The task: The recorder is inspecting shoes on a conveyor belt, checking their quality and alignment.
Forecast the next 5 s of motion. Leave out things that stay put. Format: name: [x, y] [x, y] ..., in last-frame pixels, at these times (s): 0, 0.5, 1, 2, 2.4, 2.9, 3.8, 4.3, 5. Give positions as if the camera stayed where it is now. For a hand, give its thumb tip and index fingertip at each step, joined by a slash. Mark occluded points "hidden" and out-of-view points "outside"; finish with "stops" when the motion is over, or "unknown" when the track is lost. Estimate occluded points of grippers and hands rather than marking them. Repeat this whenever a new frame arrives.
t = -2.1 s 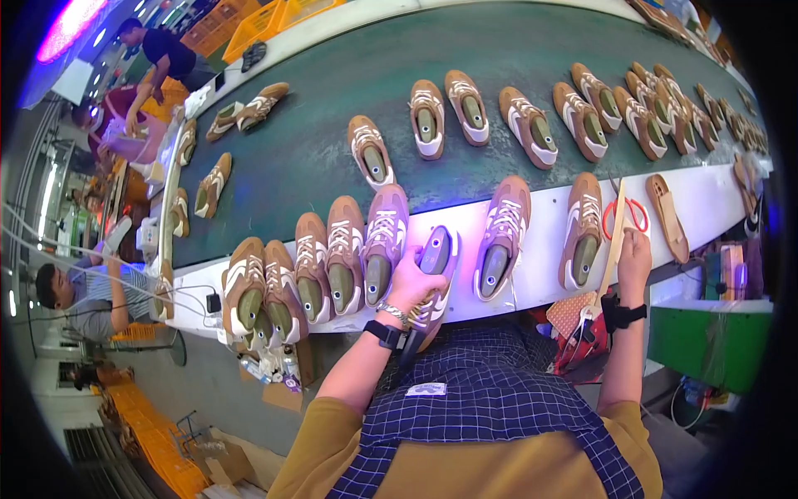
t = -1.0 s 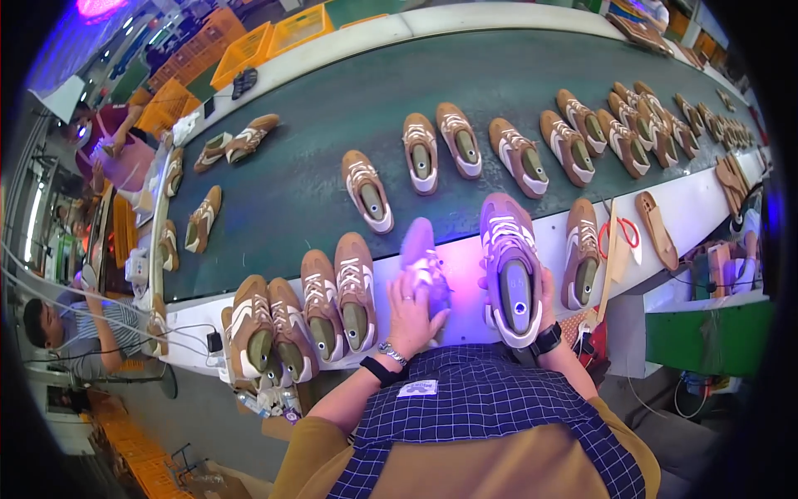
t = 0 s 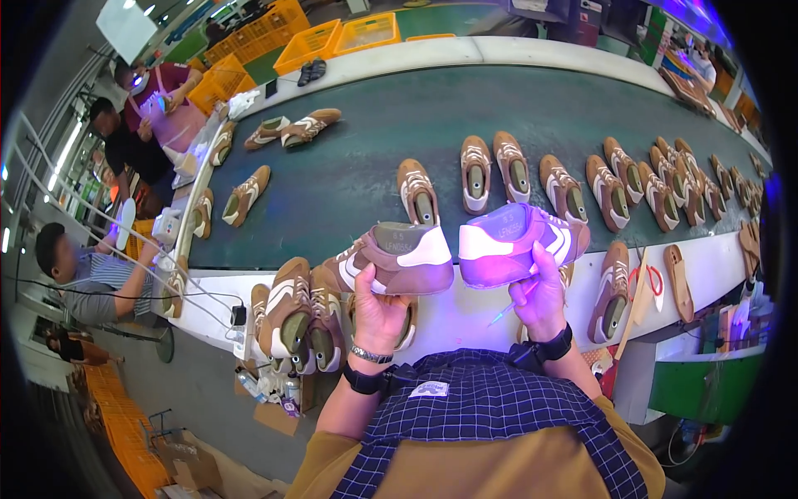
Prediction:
brown sneaker with white stripes: [389, 261] [387, 253] [395, 254] [381, 260] [308, 203] [289, 202] stops
brown sneaker with white stripes: [521, 246] [510, 242] [517, 248] [514, 243] [463, 272] [361, 111] [357, 118] stops
brown sneaker with white stripes: [418, 193] [418, 193] [418, 193] [418, 193] [418, 193] [418, 193] [417, 218] [407, 243] [393, 265]
brown sneaker with white stripes: [475, 173] [475, 173] [475, 173] [475, 173] [475, 173] [475, 173] [475, 173] [475, 173] [480, 193]
left hand: [370, 265]/[383, 250] [369, 259]/[382, 247] [377, 259]/[391, 247] [373, 266]/[382, 253] [297, 210]/[316, 202] [365, 240]/[372, 237] [373, 221]/[395, 205] [371, 250]/[404, 238] [358, 267]/[389, 256]
right hand: [540, 245]/[525, 238] [535, 244]/[523, 244] [538, 252]/[526, 248] [531, 255]/[520, 242] [514, 273]/[485, 272] [398, 127]/[412, 138] [417, 260]/[429, 218] [424, 259]/[429, 243] [484, 206]/[478, 204]

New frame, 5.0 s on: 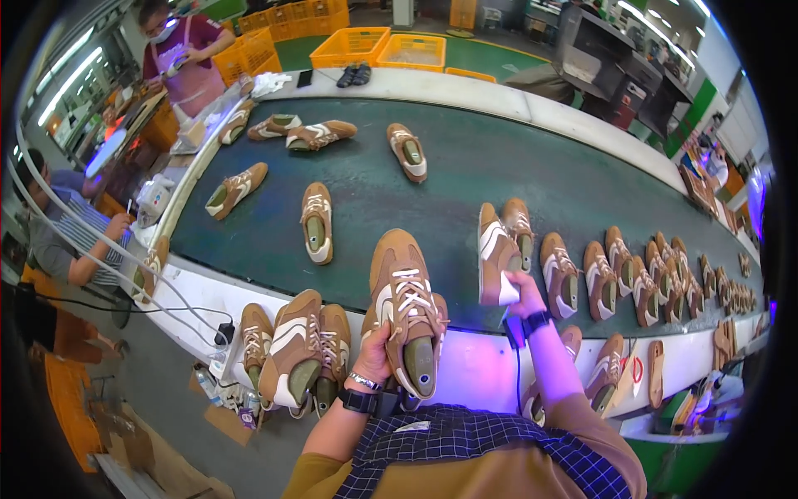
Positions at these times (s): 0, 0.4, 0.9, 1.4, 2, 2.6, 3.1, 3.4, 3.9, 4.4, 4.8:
brown sneaker with white stripes: [405, 312] [449, 306] [475, 349] [472, 338] [458, 325] [456, 321] [446, 320] [438, 310] [360, 201] stops
brown sneaker with white stripes: [496, 254] [523, 300] [541, 368] [582, 352] [571, 347] [563, 344] [566, 344] [551, 348] [503, 294] [447, 146] [447, 146]
brown sneaker with white stripes: [520, 232] [520, 232] [520, 232] [520, 232] [520, 232] [520, 232] [520, 232] [520, 232] [520, 232] [494, 216] [495, 256]
left hand: [386, 318]/[413, 308] [437, 324]/[460, 305] [447, 367]/[485, 353] [466, 345]/[474, 320] [448, 330]/[451, 310] [444, 325]/[449, 306] [442, 323]/[445, 305] [424, 298]/[437, 284] [366, 251]/[372, 254] [382, 318]/[388, 313] [432, 318]/[434, 309]
right hand: [508, 275]/[500, 270] [512, 378]/[547, 335] [556, 420]/[517, 367] [599, 359]/[585, 350] [580, 352]/[574, 350] [574, 349]/[566, 345] [572, 352]/[566, 345] [571, 356]/[556, 335] [533, 297]/[503, 281] [486, 234]/[511, 225] [505, 278]/[498, 274]

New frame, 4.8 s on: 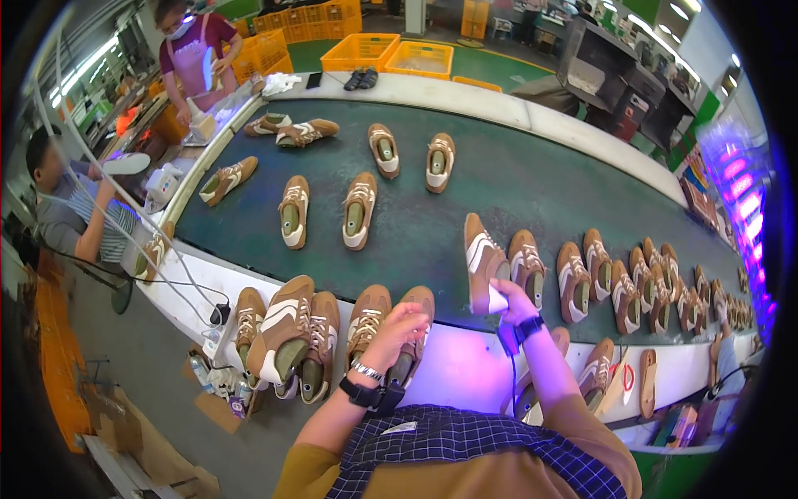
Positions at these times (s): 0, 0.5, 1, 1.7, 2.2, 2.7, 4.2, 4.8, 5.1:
brown sneaker with white stripes: [484, 263] [540, 357] [575, 385] [572, 381] [557, 356] [593, 371] [618, 377] [606, 380] [634, 366]
left hand: [421, 315]/[423, 308] [460, 323]/[512, 338] [478, 353]/[516, 346] [491, 354]/[530, 340] [483, 357]/[522, 322] [493, 340]/[521, 324] [541, 336]/[539, 332] [530, 342]/[532, 338] [525, 312]/[535, 311]
right hand: [492, 283]/[486, 280] [589, 351]/[597, 341] [537, 367]/[545, 353] [546, 350]/[545, 327] [525, 348]/[502, 337] [542, 388]/[496, 354] [535, 346]/[542, 332] [534, 350]/[539, 337] [570, 329]/[554, 319]

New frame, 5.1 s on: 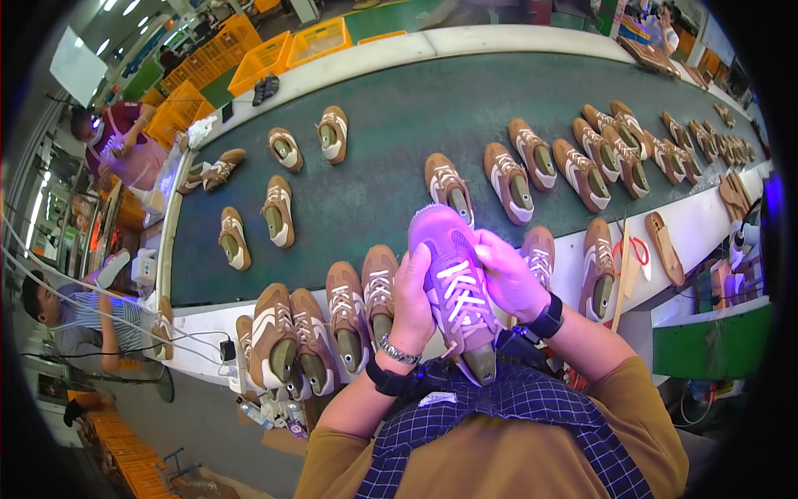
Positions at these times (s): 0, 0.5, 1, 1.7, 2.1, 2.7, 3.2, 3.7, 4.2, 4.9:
brown sneaker with white stripes: [454, 293] [467, 286] [508, 275] [520, 275] [483, 263] [514, 237] [516, 244] [515, 247] [520, 248] [508, 252]
brown sneaker with white stripes: [380, 296] [380, 296] [387, 303] [432, 293] [417, 293] [386, 269] stops
left hand: [419, 248]/[442, 240] [438, 253]/[448, 233] [388, 265]/[373, 258] [429, 313]/[433, 295] [396, 324]/[424, 288] [368, 272]/[380, 256] unknown
right hand: [477, 245]/[462, 240] [497, 294]/[456, 270] [521, 310]/[497, 268] [538, 288]/[514, 263] [515, 287]/[474, 259] [532, 236]/[513, 220] [530, 244]/[512, 235] [527, 246]/[511, 238] [527, 249]/[514, 238] [519, 250]/[503, 243]

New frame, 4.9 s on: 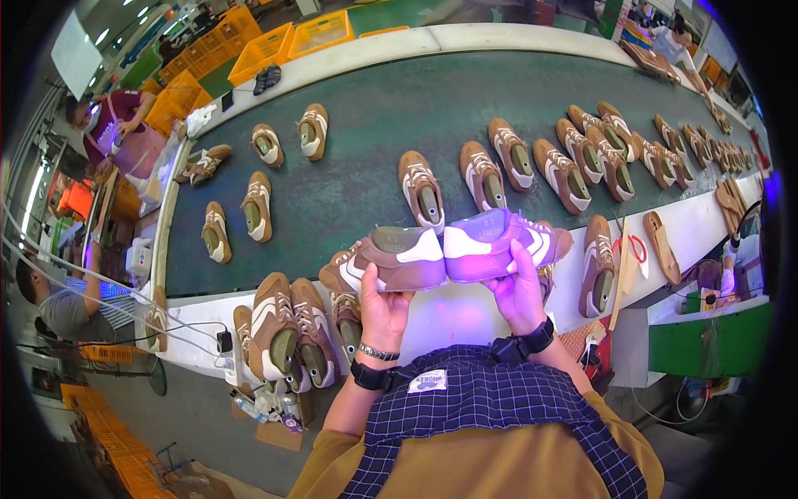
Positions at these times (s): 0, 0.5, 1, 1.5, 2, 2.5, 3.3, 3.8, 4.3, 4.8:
brown sneaker with white stripes: [505, 246] [506, 246] [511, 245] [499, 261] [444, 228] [341, 125] stops
brown sneaker with white stripes: [421, 191] [421, 191] [421, 191] [421, 191] [421, 191] [415, 195] [433, 273] [451, 274] [413, 299] [410, 281]
brown sneaker with white stripes: [385, 259] [387, 261] [379, 262] [382, 261] [295, 175] [295, 184] stops
brown sneaker with white stripes: [545, 284] [545, 284] [545, 284] [545, 284] [545, 284] [545, 284] [550, 275] [567, 265] [533, 323] [553, 274]
left hand: [371, 264]/[386, 251] [373, 264]/[385, 251] [370, 265]/[382, 251] [362, 253]/[378, 240] [313, 226]/[328, 222] [354, 281]/[370, 279] [412, 276]/[452, 269] [439, 288]/[472, 257] [382, 334]/[410, 283] [384, 277]/[405, 252]
right hand: [517, 243]/[501, 237] [517, 244]/[502, 237] [517, 244]/[505, 234] [514, 260]/[494, 248] [466, 224]/[441, 220] [413, 207]/[433, 193] [537, 300]/[571, 279] [551, 304]/[545, 275] [525, 316]/[480, 270] [546, 262]/[521, 239]

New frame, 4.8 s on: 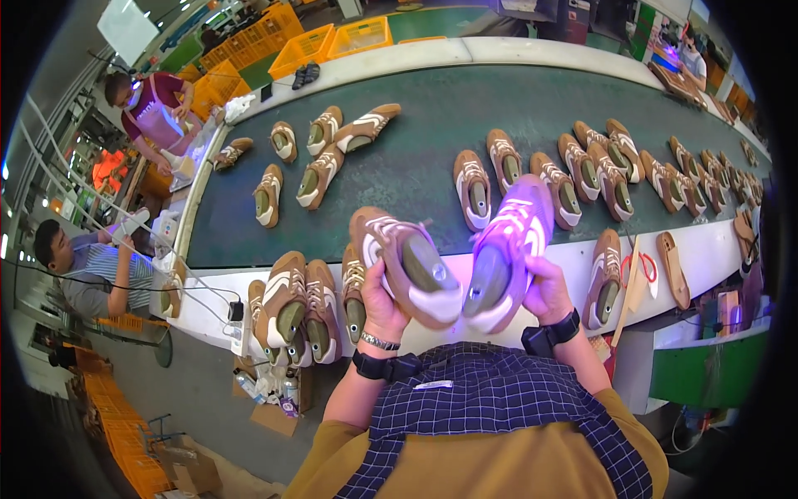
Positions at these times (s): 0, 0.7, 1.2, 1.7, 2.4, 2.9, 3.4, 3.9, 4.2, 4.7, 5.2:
brown sneaker with white stripes: [404, 266] hidden hidden [408, 255] [448, 269] [476, 287] stops
brown sneaker with white stripes: [509, 253] [525, 250] [525, 249] [532, 249] [535, 269] [543, 292] [539, 284] [529, 252] [531, 237] [534, 243] [536, 244]
brown sneaker with white stripes: [354, 293] [354, 293] [354, 293] [354, 293] [354, 293] [369, 290] [406, 289] [406, 264] [401, 250] [408, 251] [412, 252]
right hand: [528, 259]/[509, 238] [545, 243]/[531, 232] [545, 242]/[531, 233] [549, 243]/[536, 230] [555, 258]/[539, 247] [558, 280]/[542, 277] [554, 275]/[539, 271] [553, 243]/[537, 228] [553, 233]/[540, 220] [554, 240]/[540, 228] [555, 242]/[542, 230]

